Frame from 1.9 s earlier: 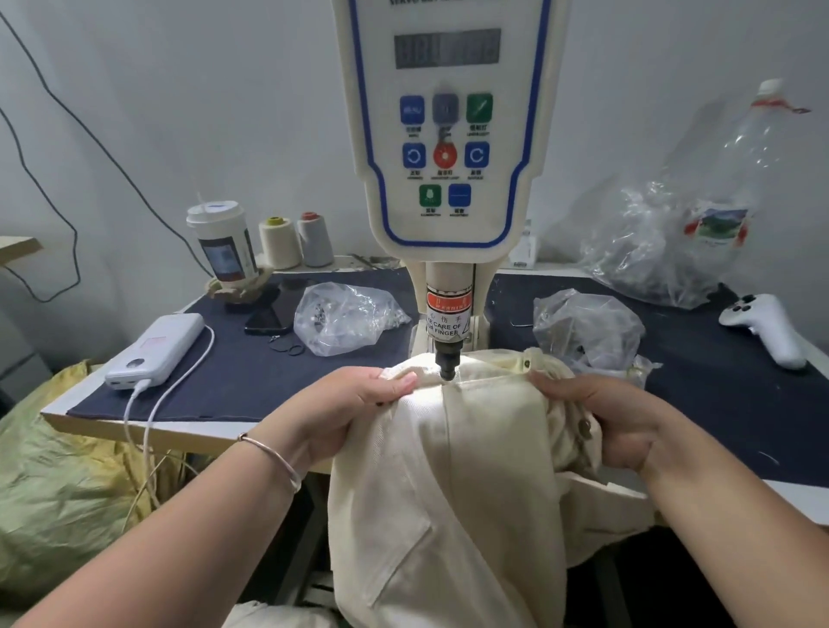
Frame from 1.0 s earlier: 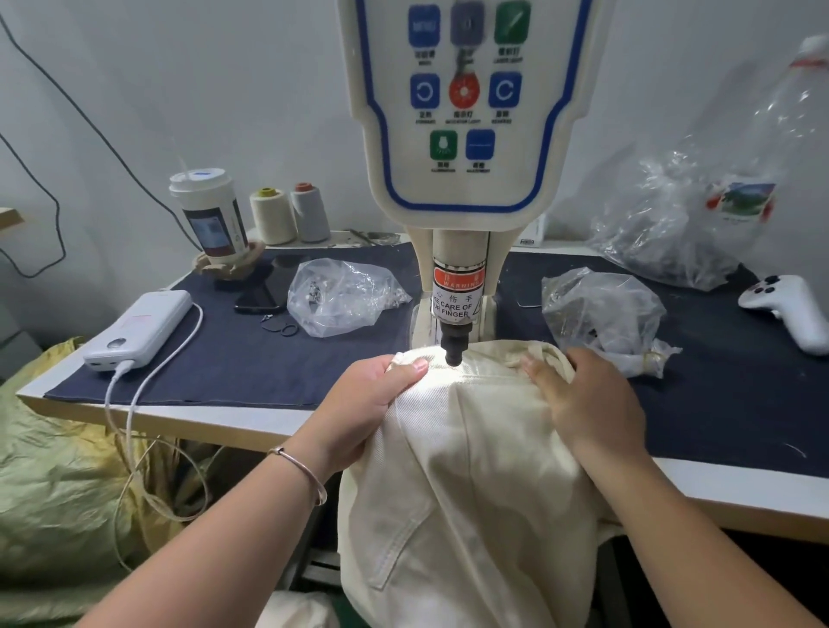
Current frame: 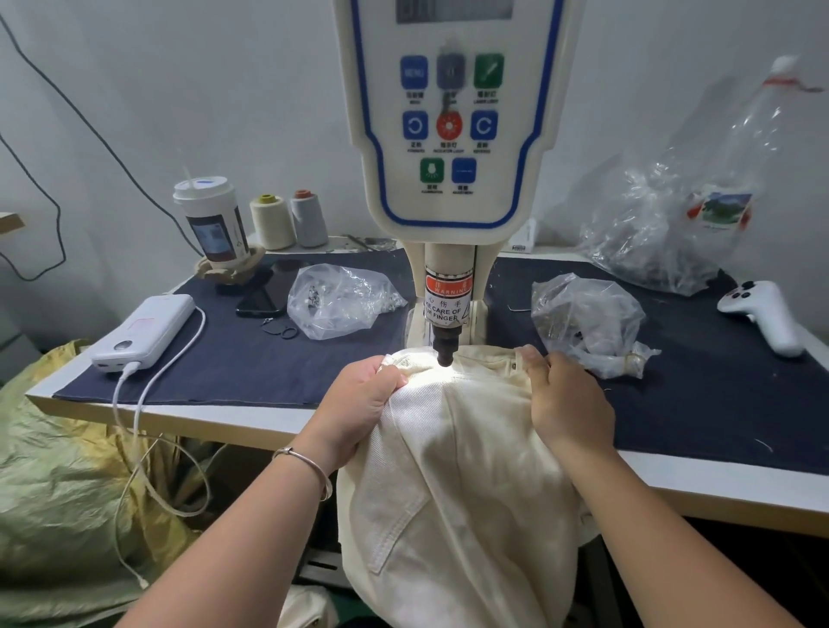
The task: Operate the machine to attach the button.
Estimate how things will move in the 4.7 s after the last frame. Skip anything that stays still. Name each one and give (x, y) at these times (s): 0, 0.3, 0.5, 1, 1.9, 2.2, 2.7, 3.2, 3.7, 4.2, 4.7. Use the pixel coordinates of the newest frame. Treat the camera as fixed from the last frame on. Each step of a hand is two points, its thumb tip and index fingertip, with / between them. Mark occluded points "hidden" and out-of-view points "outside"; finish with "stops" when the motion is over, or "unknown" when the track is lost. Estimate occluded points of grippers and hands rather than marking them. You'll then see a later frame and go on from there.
cream trousers: (460, 479) (455, 479) (455, 481) (456, 482) (447, 527) (436, 568) outside outside outside outside (510, 627)
left hand: (404, 375)/(397, 394) (406, 376)/(395, 388) (405, 376)/(403, 392) (404, 381)/(406, 397) (361, 398)/(377, 397) (302, 475)/(341, 465) (541, 568)/(518, 518) outside/(305, 505) outside/(525, 549) (481, 494)/(453, 468) (495, 472)/(478, 480)
right hand: (530, 344)/(538, 384) (532, 342)/(536, 378) (534, 342)/(537, 377) (538, 343)/(541, 376) (543, 338)/(534, 367) (526, 387)/(505, 419) (452, 440)/(486, 470) (592, 522)/(562, 526) (531, 464)/(479, 481) (524, 395)/(470, 417) (490, 377)/(445, 405)

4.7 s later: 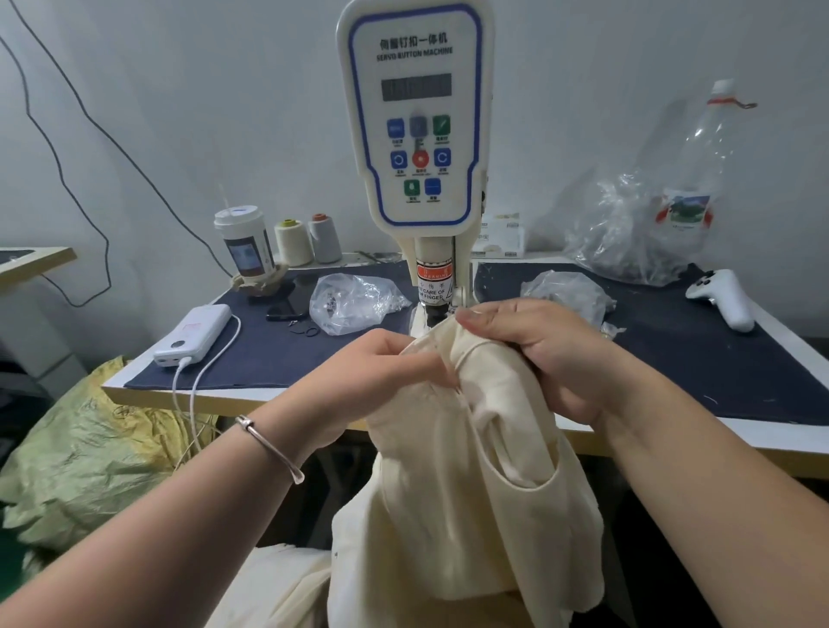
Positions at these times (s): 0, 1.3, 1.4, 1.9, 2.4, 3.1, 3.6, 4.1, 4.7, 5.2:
cream trousers: (473, 486) (390, 441) (392, 442) (397, 441) (393, 436) (393, 425) (389, 422) (388, 415) (387, 418) (390, 425)
left hand: (459, 382)/(453, 400) (349, 373)/(366, 372) (357, 371)/(368, 375) (364, 353)/(362, 351) (362, 356)/(363, 358) (362, 355)/(358, 360) stops
right hand: (453, 318)/(429, 349) (589, 323)/(568, 319) (575, 326)/(561, 331) (550, 327)/(560, 337) (547, 330)/(548, 334) (555, 330)/(557, 341) (555, 327)/(550, 335) (556, 325)/(555, 327) (569, 314)/(565, 315) (506, 345)/(501, 355)

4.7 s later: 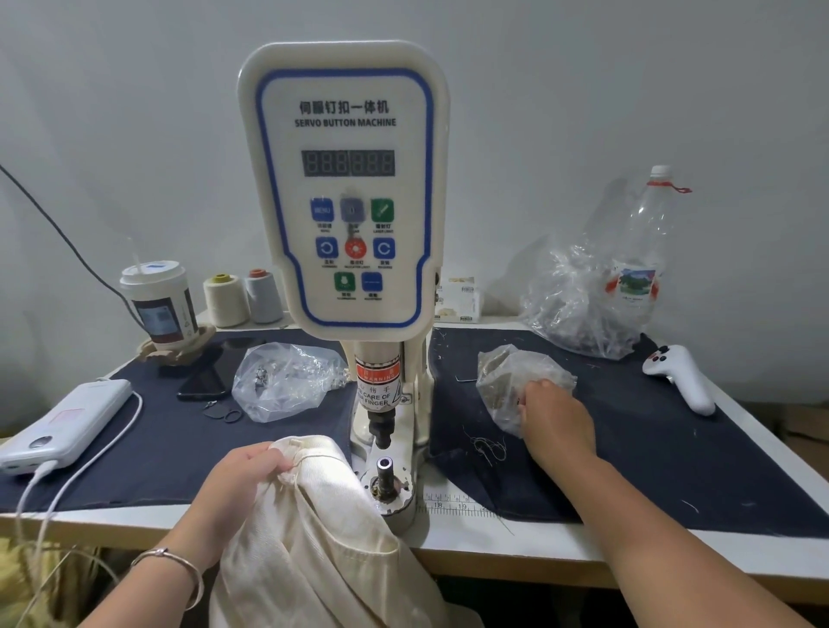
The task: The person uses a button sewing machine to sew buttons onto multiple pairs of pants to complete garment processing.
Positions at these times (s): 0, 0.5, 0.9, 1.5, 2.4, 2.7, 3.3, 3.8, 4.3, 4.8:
cream trousers: (317, 546) (322, 556) (316, 556) (319, 565) (311, 560) (295, 572) (285, 553) (291, 552) (285, 552) (287, 559)
small metal button cap: hidden (462, 441) (396, 460) (387, 449) hidden hidden hidden hidden hidden hidden
left hand: (287, 465)/(275, 469) (287, 463)/(282, 467) (288, 462)/(274, 473) (288, 462)/(267, 477) (288, 462)/(264, 473) (293, 451)/(282, 476) (289, 442)/(284, 482) (284, 443)/(291, 473) (281, 447)/(284, 479) (289, 447)/(275, 481)
right hand: (532, 398)/(527, 398) (466, 446)/(460, 461) (391, 463)/(413, 483) (384, 453)/(403, 464) (384, 477)/(366, 474) (272, 402)/(263, 394) (268, 394)/(276, 393) (266, 382)/(252, 388) (265, 375)/(263, 385) (265, 372)/(266, 378)

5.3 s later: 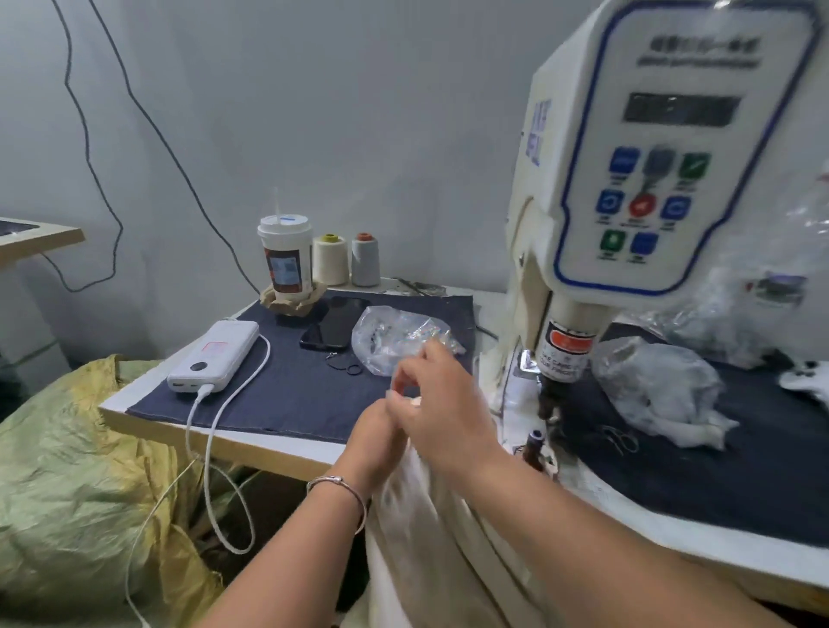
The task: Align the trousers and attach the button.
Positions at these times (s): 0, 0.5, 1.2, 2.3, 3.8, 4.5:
cream trousers: (434, 550) (466, 536) (456, 542) (460, 547) outside (617, 610)
left hand: (425, 407)/(424, 421) (441, 420)/(428, 425) (414, 414)/(427, 434) (417, 416)/(424, 440) (637, 570)/(600, 552) (549, 489)/(536, 506)
right hand: (390, 389)/(395, 392) (663, 453)/(666, 452) (631, 463)/(638, 461) (532, 430)/(549, 426) outside/(583, 547) (630, 485)/(605, 472)

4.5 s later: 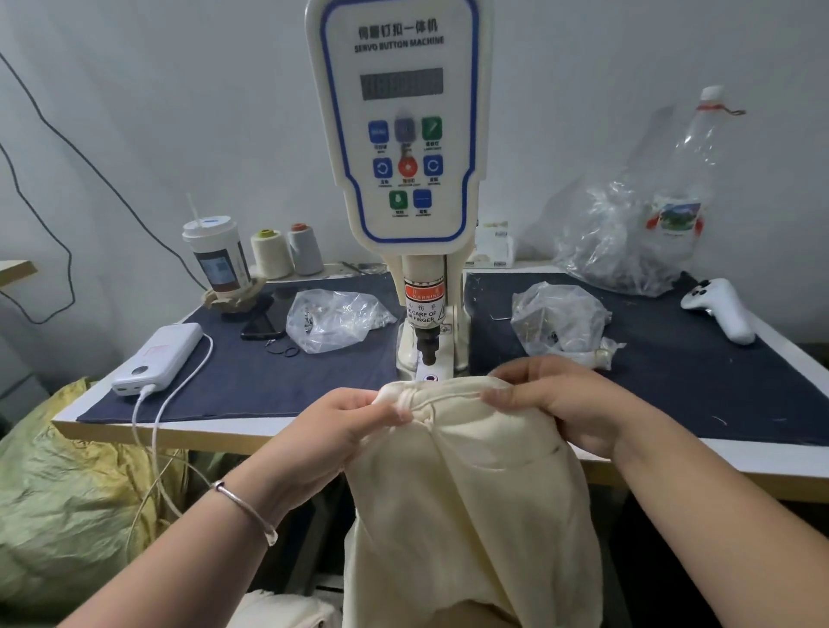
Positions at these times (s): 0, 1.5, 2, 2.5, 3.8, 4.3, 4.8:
cream trousers: (473, 505) (455, 485) (452, 490) (448, 489) (446, 491) (449, 488) (441, 484)
left hand: (413, 418)/(419, 437) (410, 379)/(411, 404) (413, 385)/(407, 402) (409, 388)/(398, 403) (410, 382)/(398, 410) (414, 383)/(400, 405) (398, 378)/(398, 394)
right hand: (481, 404)/(472, 399) (468, 372)/(471, 383) (466, 381)/(467, 388) (465, 380)/(466, 388) (474, 378)/(470, 384) (475, 378)/(470, 382) (465, 363)/(465, 368)

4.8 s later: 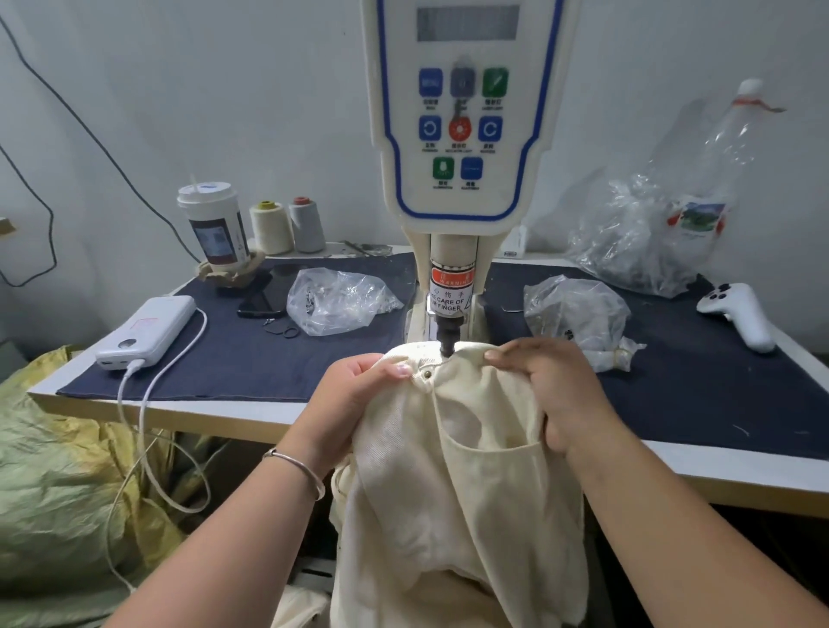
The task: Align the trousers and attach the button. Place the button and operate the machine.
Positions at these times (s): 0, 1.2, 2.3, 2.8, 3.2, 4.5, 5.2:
cream trousers: (456, 486) outside (545, 586) (494, 536) (488, 522) (468, 565) (491, 555)
left hand: (416, 370)/(411, 386) (482, 547)/(509, 557) (406, 531)/(478, 485) (425, 472)/(444, 440) (390, 467)/(437, 438) (412, 474)/(457, 451) (425, 507)/(449, 469)
right hand: (486, 358)/(489, 364) outside/(508, 548) (526, 418)/(476, 420) (446, 392)/(411, 403) (462, 402)/(431, 393) (468, 503)/(434, 414) (527, 451)/(463, 428)

